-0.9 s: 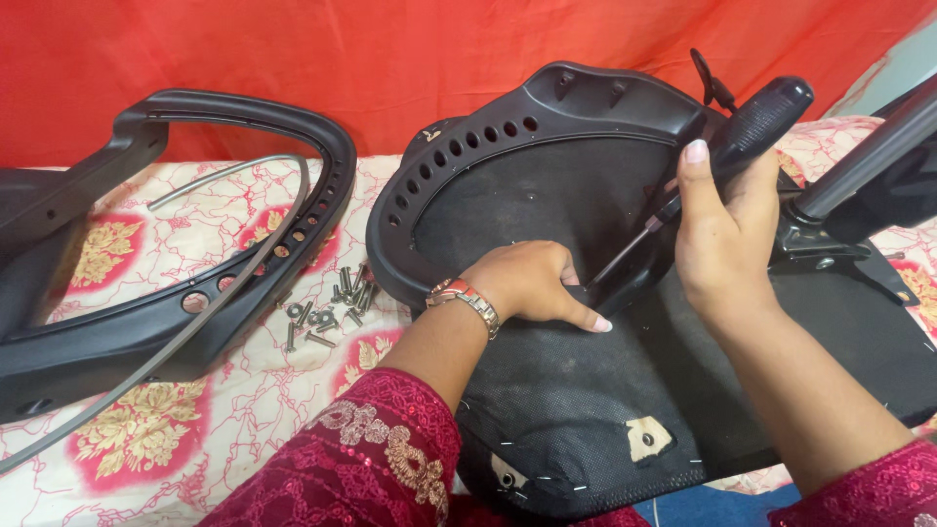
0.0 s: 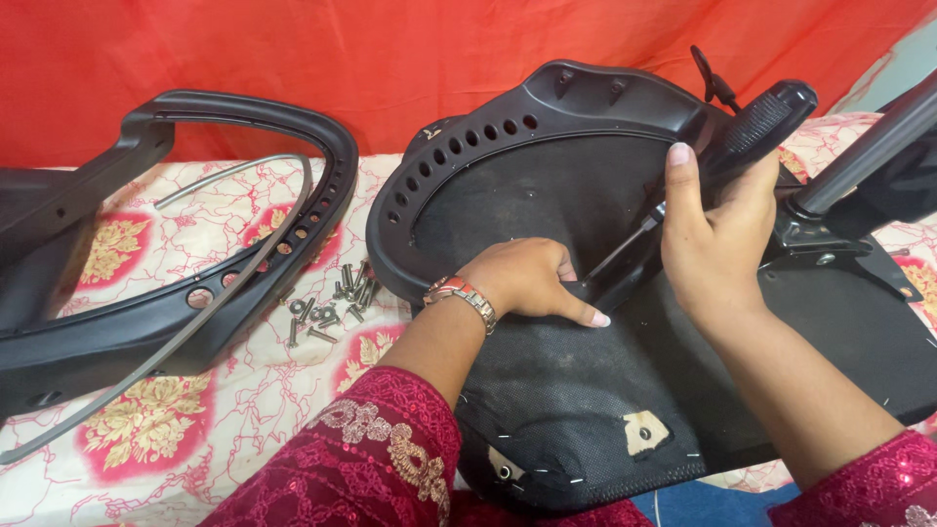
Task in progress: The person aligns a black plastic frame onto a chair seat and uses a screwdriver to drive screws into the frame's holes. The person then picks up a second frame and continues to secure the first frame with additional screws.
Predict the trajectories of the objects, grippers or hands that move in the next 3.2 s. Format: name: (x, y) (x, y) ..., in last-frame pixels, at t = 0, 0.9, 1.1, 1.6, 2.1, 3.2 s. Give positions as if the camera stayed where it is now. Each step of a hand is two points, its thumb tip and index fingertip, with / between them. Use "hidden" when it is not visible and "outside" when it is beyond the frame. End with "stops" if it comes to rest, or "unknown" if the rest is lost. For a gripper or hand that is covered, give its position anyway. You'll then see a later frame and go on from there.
black-handled screwdriver: (714, 167) (703, 164) (701, 164) (697, 162) (704, 164) (694, 163)
right hand: (683, 158)/(725, 133) (638, 175)/(690, 145) (635, 178)/(703, 144) (650, 186)/(686, 138) (658, 200)/(678, 145) (645, 187)/(671, 164)

